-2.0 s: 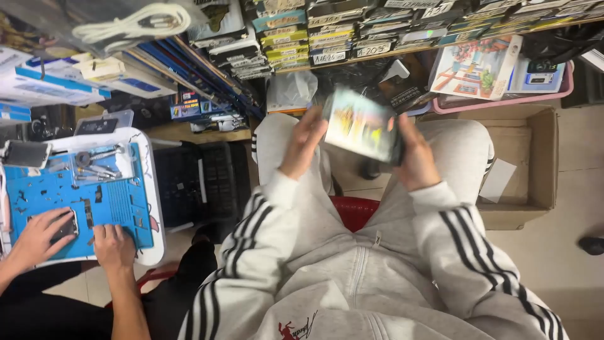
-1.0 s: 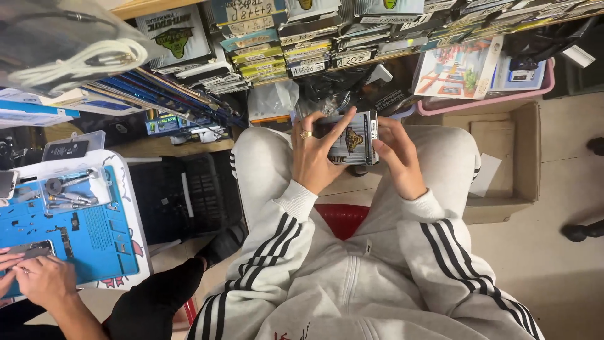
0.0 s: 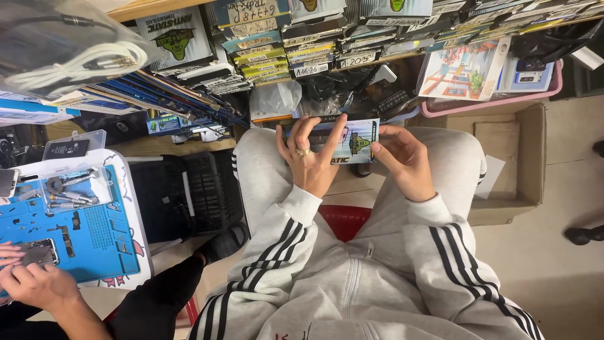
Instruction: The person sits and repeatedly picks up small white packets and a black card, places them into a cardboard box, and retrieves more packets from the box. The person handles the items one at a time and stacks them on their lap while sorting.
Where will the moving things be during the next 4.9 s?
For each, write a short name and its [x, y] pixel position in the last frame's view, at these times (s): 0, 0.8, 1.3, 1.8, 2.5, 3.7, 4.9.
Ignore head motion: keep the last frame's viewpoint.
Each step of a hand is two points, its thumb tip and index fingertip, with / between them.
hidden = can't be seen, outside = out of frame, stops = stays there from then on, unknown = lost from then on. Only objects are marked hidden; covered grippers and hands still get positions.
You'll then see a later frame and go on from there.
printed screen protector box: [338, 142] [341, 141] [353, 137] [357, 165] [371, 153] [379, 158] [323, 144]
left hand: [326, 136]/[346, 117] [339, 133]/[355, 120] [352, 159]/[346, 111] [374, 167]/[377, 150] [340, 161]/[359, 137] [391, 177]/[374, 145] [275, 154]/[281, 150]
right hand: [370, 146]/[373, 130] [371, 143]/[374, 134] [390, 145]/[381, 125] [380, 139]/[379, 132] [405, 126]/[406, 129] [400, 131]/[380, 135] [412, 125]/[387, 129]

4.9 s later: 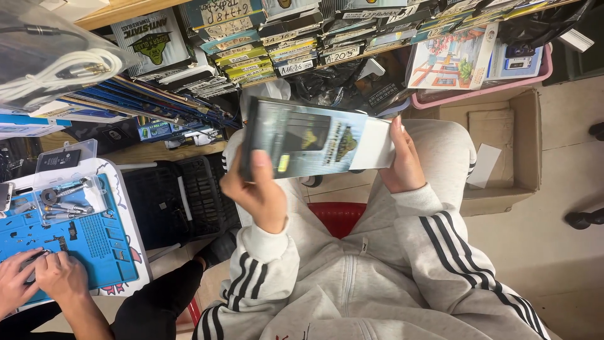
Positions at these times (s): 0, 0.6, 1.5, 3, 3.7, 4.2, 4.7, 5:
printed screen protector box: [307, 140] [269, 129] [361, 181] [506, 98] [468, 163] [465, 174] [499, 130] [499, 130]
stack of white packets: [373, 144] [385, 126] [352, 145] [300, 109] [304, 110] [308, 110] stops
left hand: [260, 153]/[266, 149] [207, 121]/[214, 118] [332, 146]/[328, 142] [266, 120]/[275, 104] [271, 111]/[278, 109] [275, 109]/[280, 108] [277, 109]/[282, 108] [275, 115]/[283, 107]
right hand: [398, 116]/[374, 122] [427, 108]/[393, 99] [387, 127]/[379, 127] [508, 129]/[507, 124] [458, 160]/[452, 166] [456, 170]/[442, 173] [464, 152]/[466, 145] [494, 99]/[477, 95]

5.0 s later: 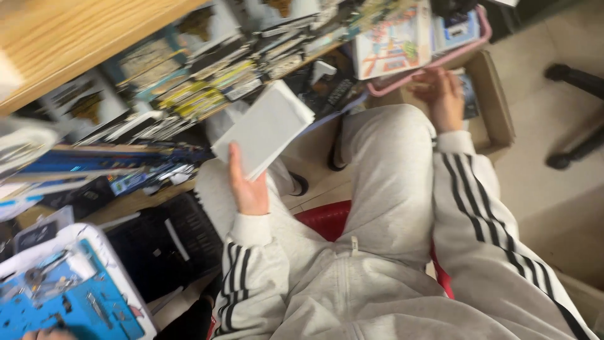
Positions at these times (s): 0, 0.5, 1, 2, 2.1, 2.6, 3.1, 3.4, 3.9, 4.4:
stack of white packets: [263, 129] [305, 128] [315, 152] [310, 158] [306, 161] [293, 161] [290, 160] [294, 158] [281, 154] [294, 160]
single white sleeve: hidden hidden hidden hidden hidden [303, 164] [307, 161] [311, 159] [334, 138] [325, 155]
left hand: [229, 144]/[238, 132] [294, 156]/[286, 138] [280, 169]/[306, 162] [288, 153]/[297, 146] [288, 152]/[308, 146] [292, 157]/[308, 151] [292, 157]/[308, 146] [296, 162]/[304, 151] [273, 145]/[273, 136] [291, 155]/[298, 144]
right hand: [438, 73]/[423, 72] [325, 121]/[326, 99] [334, 138]/[326, 113] [320, 136]/[314, 115] [316, 143]/[309, 119] [317, 141]/[314, 116] [326, 125]/[328, 116] [333, 119]/[335, 115] [358, 100]/[361, 97] [337, 110]/[339, 109]

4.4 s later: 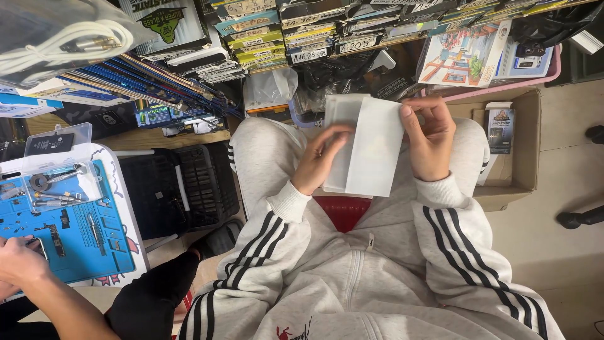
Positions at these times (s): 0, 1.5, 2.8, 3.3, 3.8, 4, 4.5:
stack of white packets: [343, 142] [353, 139] [338, 147] [352, 164] [355, 161] [352, 159] [349, 151]
single white sleeve: [376, 146] [361, 161] [357, 145] [361, 167] [359, 167] hidden hidden
black screen protector card with gold print: hidden hidden [466, 86] [391, 117] [382, 110] [381, 106] [368, 98]
left hand: [342, 136]/[351, 127] [367, 156]/[363, 160] [347, 146]/[343, 133] [358, 158]/[363, 161] [348, 154]/[356, 150] [350, 145]/[335, 163] [338, 142]/[346, 137]
right hand: [405, 104]/[406, 103] [378, 128]/[382, 121] [499, 91]/[500, 76] [420, 97]/[412, 95] [420, 104]/[430, 69] [410, 107]/[438, 67] [377, 137]/[357, 109]

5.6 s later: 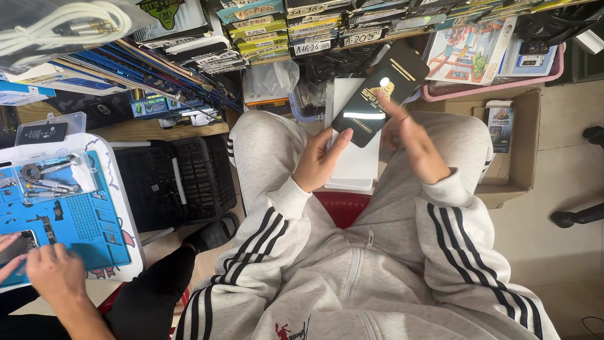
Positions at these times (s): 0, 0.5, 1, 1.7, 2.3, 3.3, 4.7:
right hand: [414, 120]/[386, 92] [442, 104]/[419, 69] [417, 118]/[378, 100] [394, 125]/[372, 99] [427, 109]/[401, 87] [407, 118]/[375, 107] [429, 107]/[411, 74]

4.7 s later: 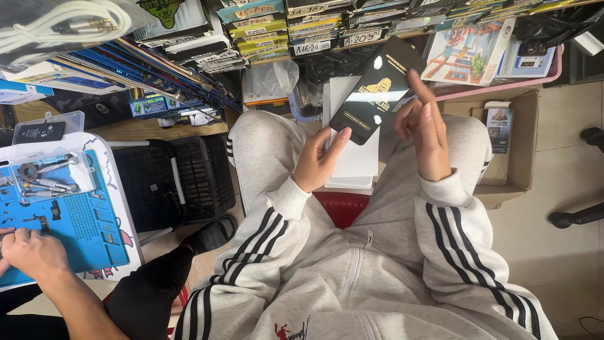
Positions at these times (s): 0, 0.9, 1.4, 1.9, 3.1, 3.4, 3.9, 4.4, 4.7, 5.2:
black screen protector card with gold print: [377, 92] [378, 91] [389, 106] [382, 95] [381, 95] [392, 105] [386, 100] [379, 92] [386, 101] [378, 92]
left hand: [342, 138]/[348, 136] [348, 135]/[335, 151] [347, 145]/[355, 138] [344, 140]/[351, 129] [345, 139]/[351, 129] [349, 146]/[356, 136] [347, 142]/[354, 132] [345, 141]/[348, 134] [351, 142]/[336, 153] [348, 139]/[338, 147]
right hand: [429, 107]/[411, 74] [384, 134]/[362, 114] [433, 104]/[430, 73] [378, 140]/[357, 117] [371, 146]/[348, 125] [421, 110]/[397, 90] [383, 133]/[373, 98] [378, 140]/[363, 108] [429, 105]/[437, 68] [381, 137]/[354, 121]

